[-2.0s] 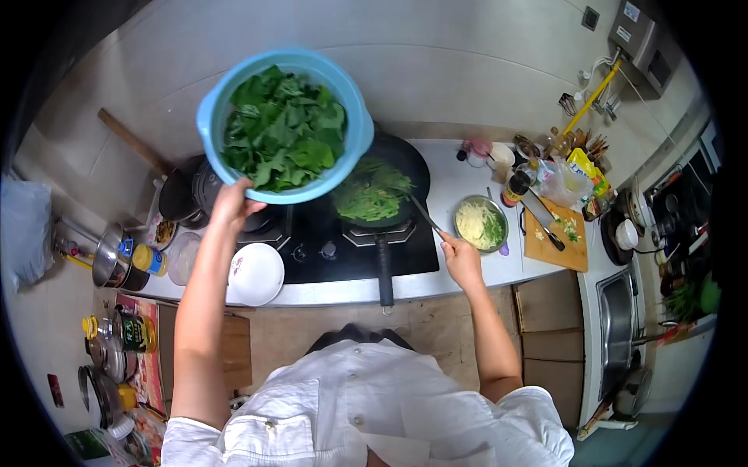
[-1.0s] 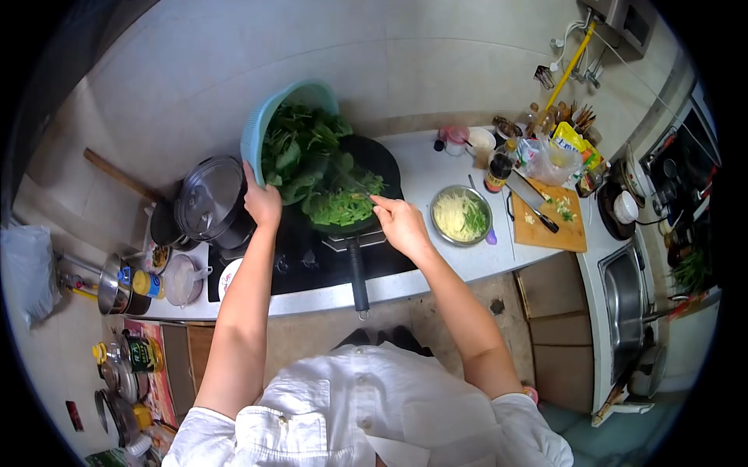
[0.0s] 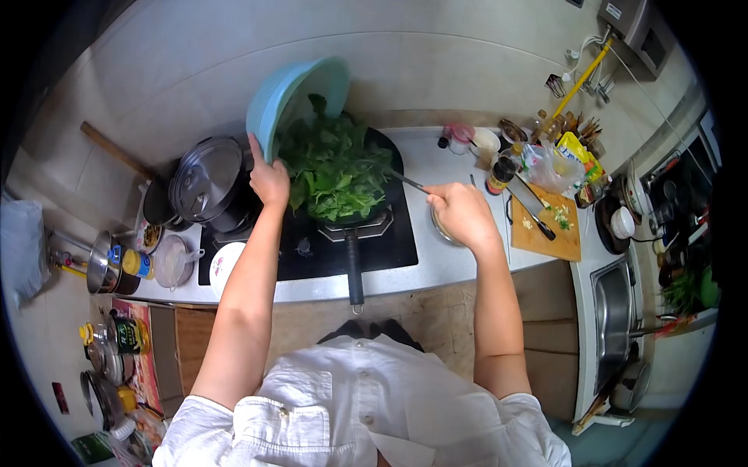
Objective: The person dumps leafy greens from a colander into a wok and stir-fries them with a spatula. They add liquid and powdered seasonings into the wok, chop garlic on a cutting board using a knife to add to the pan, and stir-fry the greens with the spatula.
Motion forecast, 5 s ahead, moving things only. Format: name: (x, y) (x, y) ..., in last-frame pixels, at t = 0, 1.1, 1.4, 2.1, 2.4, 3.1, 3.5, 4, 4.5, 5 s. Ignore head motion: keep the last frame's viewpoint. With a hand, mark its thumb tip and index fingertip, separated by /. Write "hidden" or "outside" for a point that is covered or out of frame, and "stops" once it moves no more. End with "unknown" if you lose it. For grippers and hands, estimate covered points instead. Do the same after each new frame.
blue plastic colander: (297, 109) (273, 96) (201, 121) (264, 99) (311, 126) (180, 164) stops
metal spatula: (404, 179) (381, 184) (392, 160) (375, 188) (379, 207) (352, 187) (357, 184) (363, 180) (370, 176) (364, 188)
bunch of leafy greens: (331, 167) (344, 183) (343, 175) (311, 188) (311, 188) (286, 181) (299, 180) (293, 182) (283, 176) (293, 168)
single green leaf: hidden (316, 255) (316, 255) (316, 255) (316, 255) (316, 255) (316, 255) (316, 255) (301, 219) hidden
left hand: (272, 162)/(248, 134) (242, 155)/(216, 133) (194, 181)/(199, 180) (210, 175)/(193, 149) (252, 181)/(236, 147) (162, 197)/(170, 202) (163, 209)/(165, 219) (294, 285)/(293, 275) (303, 253)/(290, 231) (262, 290)/(262, 286)
right hand: (432, 197)/(427, 192) (409, 209)/(402, 198) (420, 200)/(417, 185) (408, 242)/(404, 226) (409, 250)/(407, 235) (385, 186)/(385, 184) (330, 180)/(334, 178) (349, 195)/(351, 191) (404, 203)/(405, 191) (392, 195)/(403, 197)

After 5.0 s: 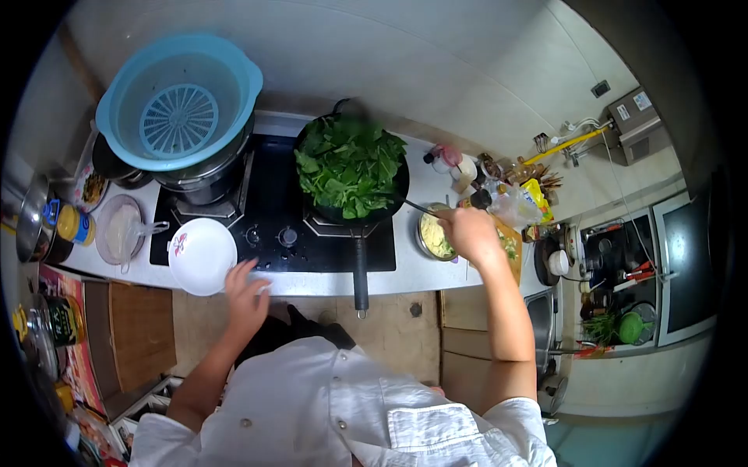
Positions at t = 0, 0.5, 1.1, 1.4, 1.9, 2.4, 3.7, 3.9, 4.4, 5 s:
metal spatula: (411, 204) (396, 197) (399, 185) (366, 175) (366, 202) (364, 193) (432, 166) (409, 168) (403, 178) (389, 219)
bunch of leafy greens: (348, 163) (344, 167) (338, 175) (341, 174) (343, 177) (350, 178) (350, 165) (344, 165) (347, 167) (344, 174)
left hand: (264, 292)/(266, 286) (254, 317)/(256, 310) (254, 318)/(256, 312) (255, 323)/(257, 316) (261, 323)/(262, 316) (273, 324)/(273, 317) (272, 328)/(272, 321) (271, 337)/(269, 330) (280, 335)/(279, 327) (284, 331)/(284, 324)
right hand: (444, 221)/(448, 223) (407, 227)/(407, 221) (417, 222)/(417, 213) (378, 192)/(378, 184) (395, 242)/(392, 224) (418, 221)/(400, 202) (461, 151)/(469, 158) (430, 177)/(434, 183) (431, 196)/(430, 193) (420, 258)/(405, 235)

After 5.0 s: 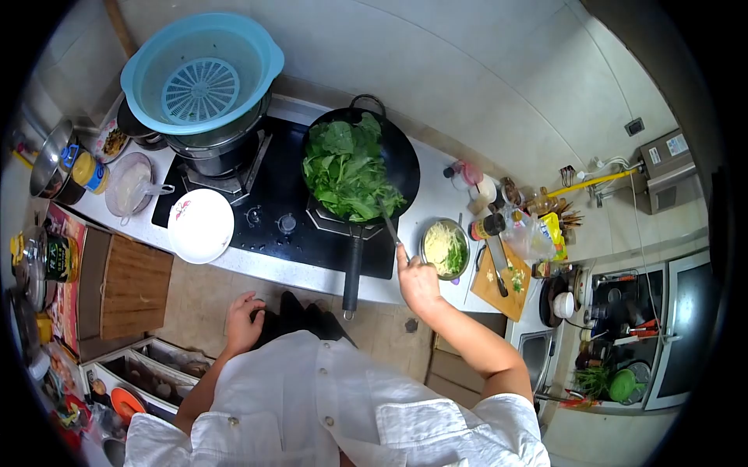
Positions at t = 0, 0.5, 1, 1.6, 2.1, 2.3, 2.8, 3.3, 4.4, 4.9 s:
metal spatula: (388, 223) (380, 224) (432, 178) (385, 134) (369, 208) (375, 202) (382, 221) (380, 220) (369, 167) (408, 191)
left hand: (260, 314)/(261, 307) (259, 312)/(261, 304) (252, 314)/(253, 307) (243, 325)/(242, 317) (255, 307)/(255, 298) (258, 303)/(260, 296) (261, 302)/(262, 295) (257, 304)/(258, 296) (253, 310)/(254, 303) (257, 304)/(258, 297)
right hand: (412, 270)/(402, 243) (406, 268)/(398, 245) (479, 192)/(474, 178) (420, 143)/(409, 139) (404, 267)/(396, 241) (412, 254)/(401, 226) (421, 262)/(410, 240) (408, 251)/(403, 241) (405, 200)/(405, 184) (442, 216)/(442, 209)

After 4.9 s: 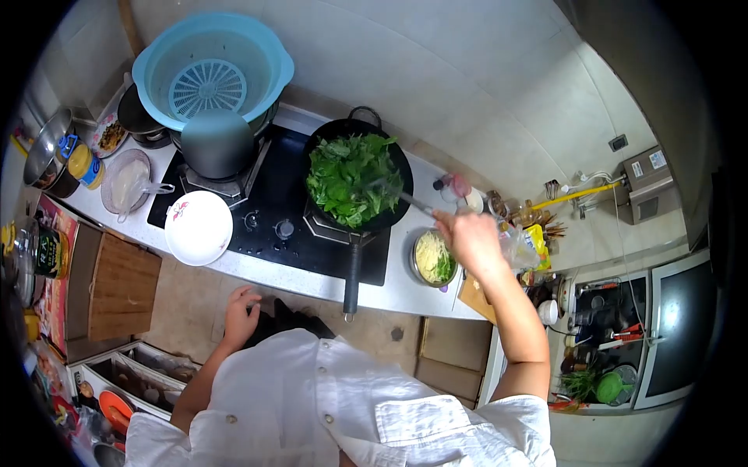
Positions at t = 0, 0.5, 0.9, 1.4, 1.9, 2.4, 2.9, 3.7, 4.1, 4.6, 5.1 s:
metal spatula: (411, 200) (414, 155) (410, 217) (413, 223) (406, 212) (434, 166) (398, 172) (395, 209) (425, 166) (378, 148) (384, 208)
bunch of leafy greens: (353, 179) (354, 179) (358, 182) (360, 181) (354, 183) (358, 182) (348, 180) (353, 188) (350, 187) (348, 193) (351, 199)
left hand: (256, 307)/(257, 300) (245, 327)/(244, 320) (259, 311)/(260, 304) (258, 312)/(259, 305) (254, 320)/(253, 314) (267, 322)/(266, 315) (261, 347)/(258, 340) (267, 314)/(268, 307) (370, 286)/(367, 294) (321, 293)/(315, 291) (320, 287)/(311, 282)
right hand: (442, 224)/(442, 217) (432, 162)/(432, 161) (428, 251)/(428, 237) (436, 242)/(437, 239) (434, 221)/(426, 229) (470, 164)/(474, 171) (417, 180)/(420, 185) (444, 257)/(433, 238) (462, 172)/(457, 172) (411, 148)/(413, 151) (431, 249)/(422, 225)

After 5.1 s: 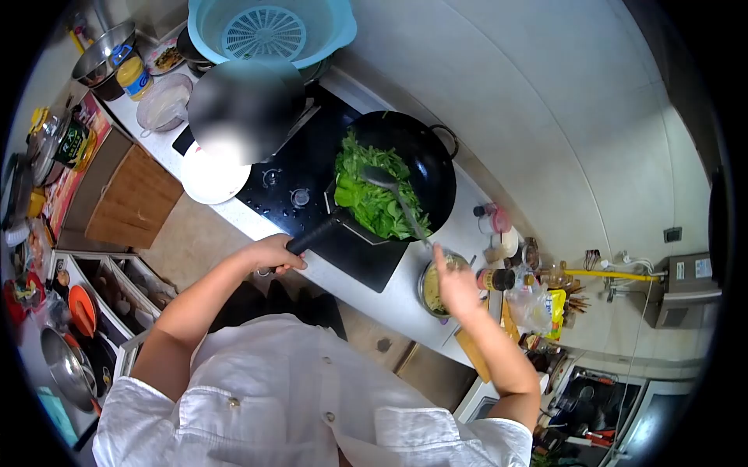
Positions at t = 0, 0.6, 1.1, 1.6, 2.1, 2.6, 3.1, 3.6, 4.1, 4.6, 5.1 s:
metal spatula: (407, 211) (424, 234) (400, 241) (447, 225) (411, 211) (388, 160) (387, 183) (410, 213) (410, 218) (410, 229) (413, 213)
bunch of leafy greens: (374, 189) (367, 191) (374, 177) (375, 167) (375, 170) (379, 172) (374, 172) (378, 176) (379, 178) (381, 169) (383, 170)
right hand: (441, 274)/(440, 245) (457, 287)/(459, 269) (409, 284)/(414, 269) (464, 276)/(467, 257) (419, 267)/(423, 250) (383, 203)/(383, 193) (394, 225)/(399, 211) (438, 270)/(435, 245) (423, 267)/(429, 252) (425, 259)/(428, 255) (425, 251)/(429, 237)

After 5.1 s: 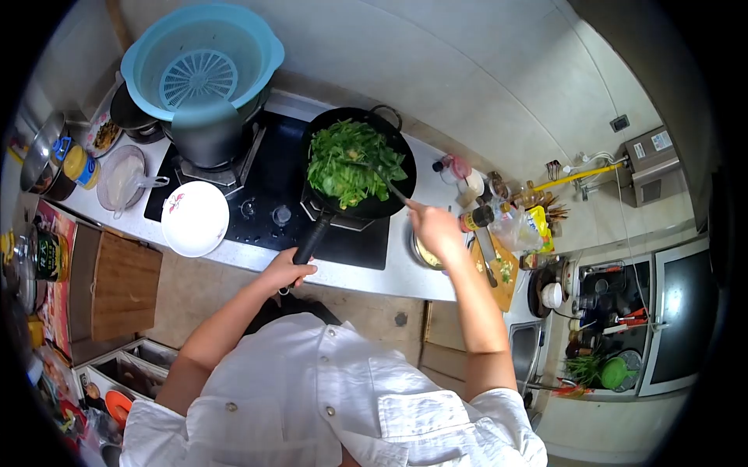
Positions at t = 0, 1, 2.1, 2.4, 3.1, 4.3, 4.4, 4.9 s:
metal spatula: (392, 188) (362, 203) (403, 192) (385, 212) (400, 190) (407, 140) (412, 145) (406, 116)
right hand: (414, 214)/(411, 202) (396, 237)/(394, 223) (423, 225)/(422, 213) (409, 251)/(406, 235) (423, 226)/(422, 210) (438, 143)/(442, 146) (440, 148)/(443, 152) (433, 98)/(438, 98)

